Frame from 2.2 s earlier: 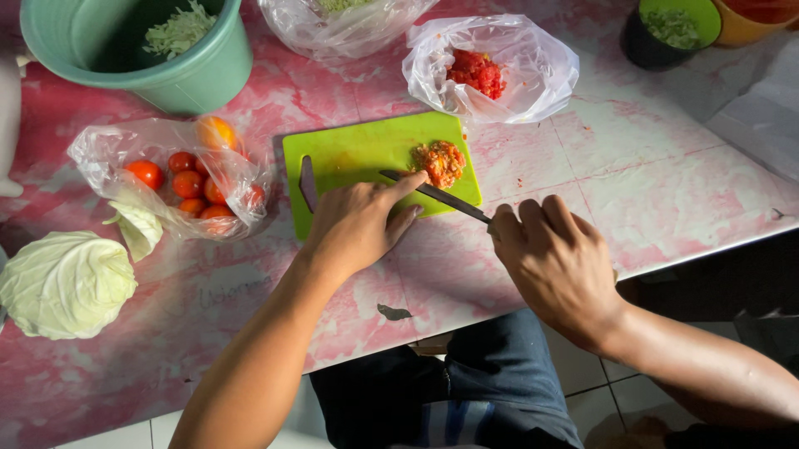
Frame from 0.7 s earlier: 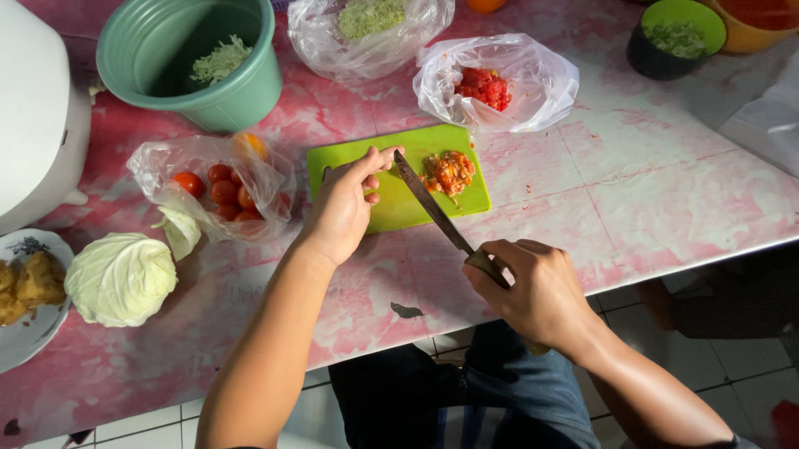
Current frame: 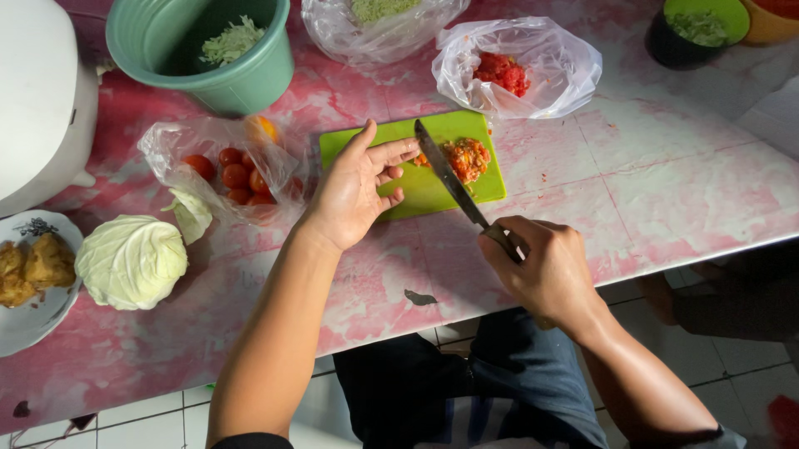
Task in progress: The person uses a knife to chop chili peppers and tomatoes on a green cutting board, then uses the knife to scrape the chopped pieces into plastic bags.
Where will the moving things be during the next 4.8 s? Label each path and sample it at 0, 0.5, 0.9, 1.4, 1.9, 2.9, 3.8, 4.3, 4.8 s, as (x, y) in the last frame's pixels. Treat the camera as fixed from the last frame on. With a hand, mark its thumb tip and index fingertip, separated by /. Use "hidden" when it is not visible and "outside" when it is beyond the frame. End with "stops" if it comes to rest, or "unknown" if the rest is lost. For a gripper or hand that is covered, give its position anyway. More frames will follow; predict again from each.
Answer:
knife with wooden handle: (483, 224) (458, 256) (429, 278) (450, 248) (432, 254) (423, 245) (420, 247) (423, 254) (419, 243)
left hand: (370, 123)/(419, 145) (311, 117)/(368, 88) (313, 122)/(364, 87) (302, 121)/(357, 82) (284, 123)/(343, 82) (256, 130)/(322, 74) (245, 132)/(312, 71) (227, 131)/(300, 76) (244, 139)/(320, 98)
right hand: (484, 240)/(496, 232) (465, 277)/(470, 266) (437, 301)/(441, 282) (452, 267)/(461, 259) (435, 275)/(440, 261) (422, 265)/(432, 254) (421, 270)/(430, 253) (422, 278)/(432, 259) (414, 265)/(424, 252)

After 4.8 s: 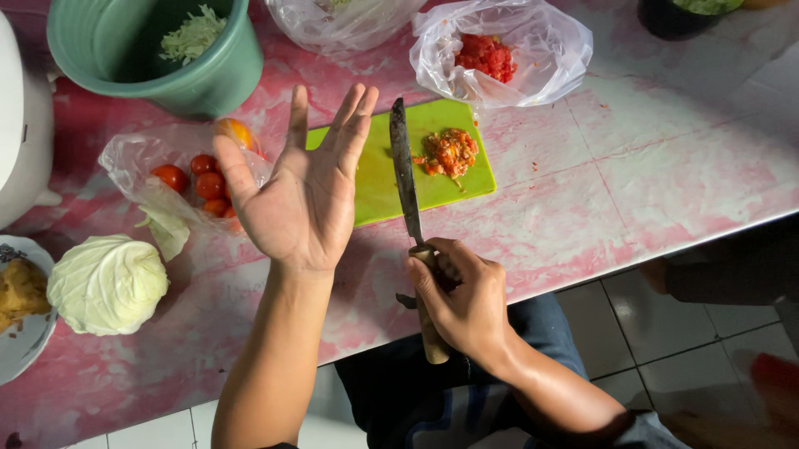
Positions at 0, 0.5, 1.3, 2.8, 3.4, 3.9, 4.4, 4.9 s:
knife with wooden handle: (417, 239) (409, 264) (525, 184) (615, 120) (602, 101) (613, 90) (617, 86) (600, 98)
green cutting board: (399, 163) (399, 163) (395, 160) (435, 122) (439, 119) (452, 114) stops
pile of chopped chili pieces: (448, 153) (448, 153) (448, 153) (496, 40) (484, 68) (497, 61) stops
left hand: (216, 139)/(297, 88) (209, 150)/(264, 76) (323, 169)/(304, 149) (397, 194)/(373, 155) (397, 183)/(364, 142) (400, 181)/(369, 139) stops
right hand: (413, 263)/(423, 247) (418, 282)/(409, 286) (530, 200)/(536, 186) (625, 142)/(630, 112) (608, 126)/(612, 84) (617, 116)/(623, 78) (618, 112)/(630, 76) (606, 122)/(607, 91)

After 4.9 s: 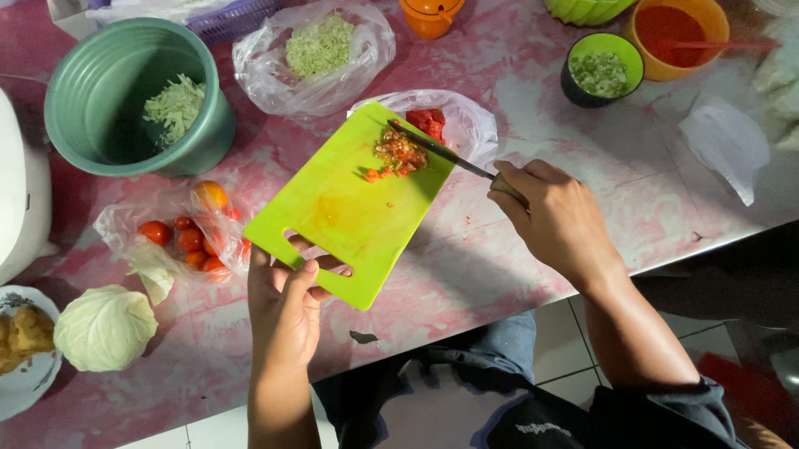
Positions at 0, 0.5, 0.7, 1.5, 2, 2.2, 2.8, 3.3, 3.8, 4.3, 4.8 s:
pile of chopped chili pieces: (399, 152) (398, 153) (399, 153) (398, 156) (402, 157) (402, 158) (404, 158) (397, 161) (393, 158) (399, 148) (410, 137)

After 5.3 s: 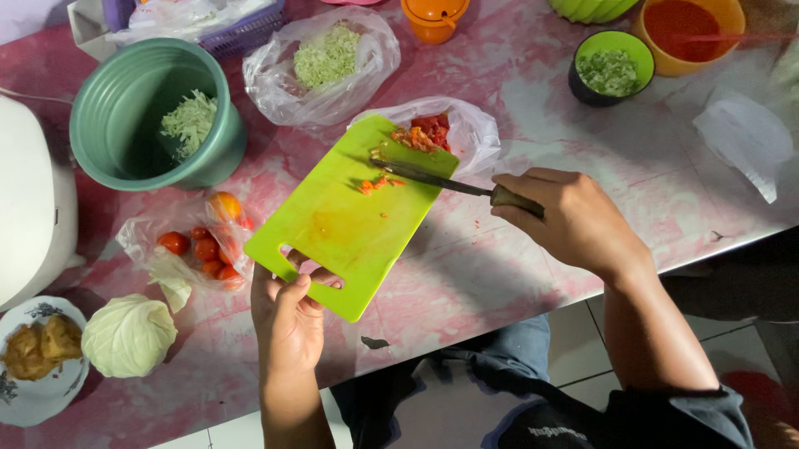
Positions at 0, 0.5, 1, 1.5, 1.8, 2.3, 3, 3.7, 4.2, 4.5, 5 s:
knife with wooden handle: (487, 192) (491, 172) (491, 175) (474, 221) (487, 187) (470, 210) (468, 201) (492, 179) (492, 188) (500, 188) (463, 179)
green cutting board: (353, 216) (358, 216) (361, 214) (364, 210) (365, 214) (367, 217) (365, 222) (360, 219) (361, 229) (353, 231) (359, 200)
left hand: (305, 276)/(291, 240) (308, 281)/(287, 237) (312, 279)/(289, 236) (319, 272)/(291, 225) (321, 272)/(298, 230) (329, 275)/(305, 234) (325, 280)/(301, 238) (315, 282)/(287, 237) (312, 299)/(285, 253) (297, 304)/(279, 262) (312, 272)/(301, 243)
right hand: (500, 215)/(496, 184) (497, 191)/(504, 176) (495, 195)/(502, 178) (486, 243)/(485, 215) (493, 206)/(497, 184) (479, 228)/(480, 205) (478, 218)/(481, 193) (497, 195)/(501, 173) (500, 208)/(504, 182) (511, 204)/(507, 186) (475, 188)/(462, 188)

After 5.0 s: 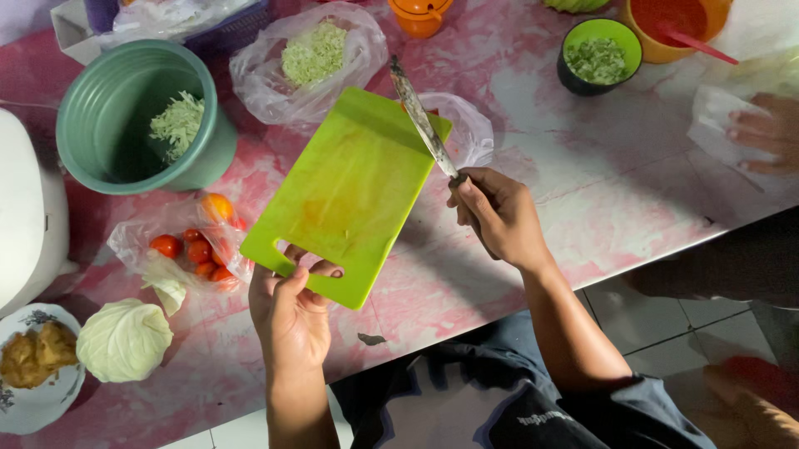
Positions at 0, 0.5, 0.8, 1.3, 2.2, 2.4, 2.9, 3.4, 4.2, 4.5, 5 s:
knife with wooden handle: (453, 173) (498, 213) (490, 181) (470, 172) (471, 219) (481, 197) (479, 198) (465, 225) (440, 231) (435, 237) (447, 233)
green cutting board: (348, 196) (340, 171) (341, 183) (341, 187) (324, 196) (322, 200) (315, 207) (306, 265) (367, 232) stops
left hand: (301, 268)/(290, 239) (289, 246)/(277, 214) (294, 252)/(289, 220) (293, 262)/(286, 232) (312, 279)/(283, 250) (312, 280)/(284, 249) (298, 289)/(268, 256) (230, 321)/(223, 286) (361, 208)/(357, 193) (398, 183)/(393, 182) (380, 203)/(377, 204)
right hand: (465, 182)/(452, 183) (508, 222)/(500, 233) (497, 214)/(499, 178) (475, 201)/(477, 161) (480, 242)/(480, 208) (488, 222)/(491, 188) (487, 223)/(490, 189) (475, 250)/(472, 217) (450, 255)/(440, 222) (446, 259)/(445, 221) (481, 226)/(487, 186)

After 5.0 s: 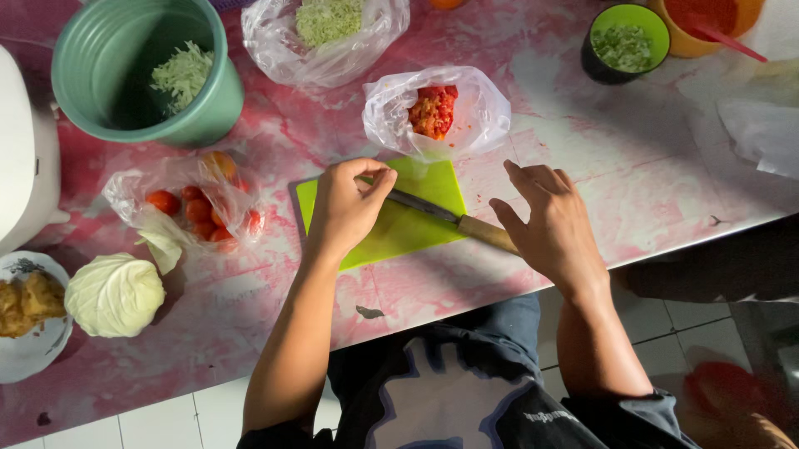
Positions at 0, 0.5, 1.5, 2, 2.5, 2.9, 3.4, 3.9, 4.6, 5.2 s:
clear plastic bag of tomatoes: (187, 201) (187, 201) (187, 201) (161, 211) (176, 206) (192, 186) (196, 190) (199, 191) (200, 192) (184, 199)
small red tomato: (162, 202) (162, 202) (162, 202) (162, 202) (162, 202) (169, 201) (177, 199) (186, 197) (192, 196) (177, 203)
left hand: (392, 175)/(388, 177) (410, 115)/(379, 94) (247, 221)/(226, 204) (195, 240)/(185, 235) (195, 229)/(162, 213) (216, 189)/(212, 183) (200, 185)/(164, 184) (191, 183)/(174, 182) (212, 185)/(184, 187) (181, 211)/(151, 194)
right hand: (497, 206)/(506, 165) (482, 186)/(493, 153) (359, 243)/(331, 198) (214, 231)/(189, 213) (241, 232)/(244, 205) (245, 229)/(223, 187) (253, 223)/(246, 179) (248, 224)/(235, 166) (252, 225)/(233, 171) (233, 231)/(197, 195)

